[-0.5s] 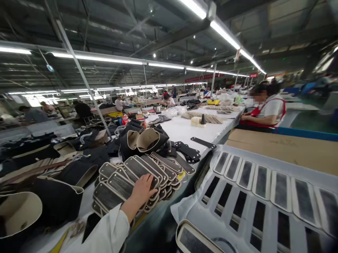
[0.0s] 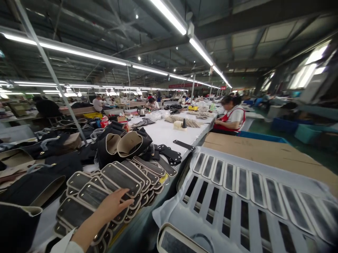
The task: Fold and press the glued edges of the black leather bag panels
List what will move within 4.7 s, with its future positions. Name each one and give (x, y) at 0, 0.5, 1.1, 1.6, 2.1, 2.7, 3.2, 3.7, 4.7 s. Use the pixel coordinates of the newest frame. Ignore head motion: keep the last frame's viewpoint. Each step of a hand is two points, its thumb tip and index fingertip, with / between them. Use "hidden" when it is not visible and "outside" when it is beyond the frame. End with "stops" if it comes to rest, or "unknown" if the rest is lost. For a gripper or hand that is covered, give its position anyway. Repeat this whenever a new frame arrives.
black leather bag with cream-edged base panel: (181, 243) (181, 243) (181, 243) outside stops
left hand: (129, 198)/(129, 190) (145, 191)/(142, 194) (150, 229)/(150, 220) (161, 230)/(157, 243) (159, 220)/(159, 244) (162, 231)/(154, 248) (158, 233)/(153, 245) (160, 233)/(155, 244) (164, 234)/(157, 243)

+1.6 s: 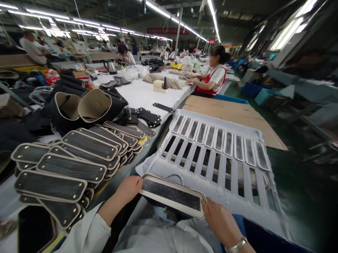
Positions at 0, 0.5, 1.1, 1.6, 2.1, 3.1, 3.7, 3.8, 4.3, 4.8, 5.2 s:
left hand: (142, 179)/(139, 187) (140, 173)/(141, 188) (143, 179)/(137, 191) (140, 181)/(135, 189) (142, 181)/(137, 188) (145, 181)/(139, 187) (144, 184)/(137, 188) (143, 185)/(137, 188) (140, 186)/(138, 188) unknown
right hand: (204, 202)/(204, 208) (204, 203)/(201, 206) (202, 203)/(206, 215) (207, 209)/(206, 215) (206, 207)/(206, 215) (207, 207)/(207, 214) (145, 205)/(147, 188) (146, 205)/(148, 189) (146, 205)/(149, 188) (142, 207)/(144, 182) (146, 194)/(144, 184)

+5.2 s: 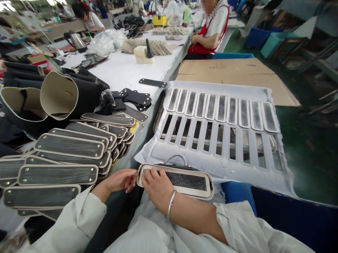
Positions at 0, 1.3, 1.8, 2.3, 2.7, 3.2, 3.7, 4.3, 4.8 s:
black leather bag with cream-edged base panel: (175, 181) (170, 183) (166, 183) (167, 183) (166, 183) (166, 181) (167, 180) (175, 184) (176, 183)
left hand: (139, 173)/(136, 181) (145, 173)/(137, 181) (196, 201)/(198, 196) (195, 197)/(202, 191) (191, 196)/(200, 191) (200, 198)/(207, 190) (198, 196)/(207, 188) (189, 175)/(187, 170) (208, 177)/(210, 182)
right hand: (145, 187)/(142, 176) (217, 182)/(220, 195) (209, 180)/(211, 182) (210, 178)/(215, 192) (212, 190)/(219, 201) (210, 185)/(216, 197) (205, 183)/(213, 194) stops

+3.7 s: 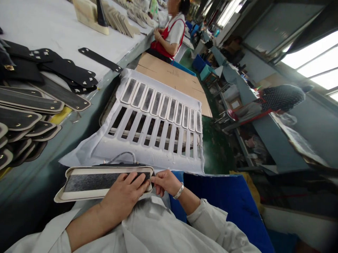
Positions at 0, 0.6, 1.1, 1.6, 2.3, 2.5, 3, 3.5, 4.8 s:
black leather bag with cream-edged base panel: (107, 183) (116, 186) (118, 184) (118, 186) (115, 182) (113, 184) (112, 185) (117, 188) (117, 189)
left hand: (141, 191)/(150, 182) (133, 174)/(132, 169) (152, 172)/(154, 175) (62, 180)/(68, 173) (70, 181)/(83, 171) (75, 186)/(84, 174) (103, 172)/(112, 167) (131, 175)/(139, 172) (130, 178)/(139, 173)
right hand: (149, 178)/(155, 186) (150, 179)/(156, 189) (150, 177)/(156, 187) (159, 172)/(157, 182) (143, 170)/(140, 176) unknown

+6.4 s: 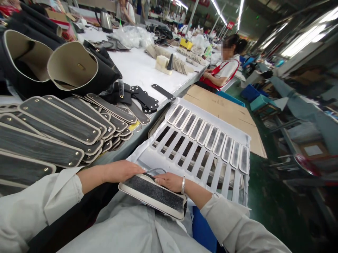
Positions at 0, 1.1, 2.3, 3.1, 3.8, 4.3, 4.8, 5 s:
left hand: (137, 175)/(147, 175) (131, 172)/(137, 172) (168, 214)/(170, 214) (169, 211)/(168, 214) (154, 207)/(151, 205) (152, 203)/(150, 205) (131, 191)/(129, 193) (131, 191)/(129, 192)

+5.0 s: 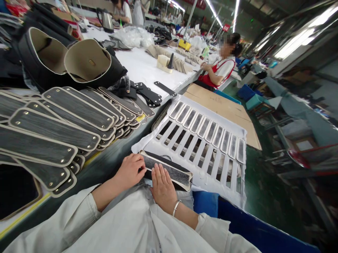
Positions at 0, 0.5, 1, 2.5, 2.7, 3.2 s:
black leather bag with cream-edged base panel: (164, 171) (162, 172) (163, 171) (164, 174) (166, 173) (172, 177)
left hand: (145, 169)/(143, 170) (135, 163)/(136, 160) (144, 172)/(155, 155) outside outside unknown
right hand: (151, 184)/(152, 169) (137, 176)/(138, 160) (170, 191)/(175, 172) (177, 176)/(171, 164) (179, 165)/(177, 151) (178, 217)/(173, 193)

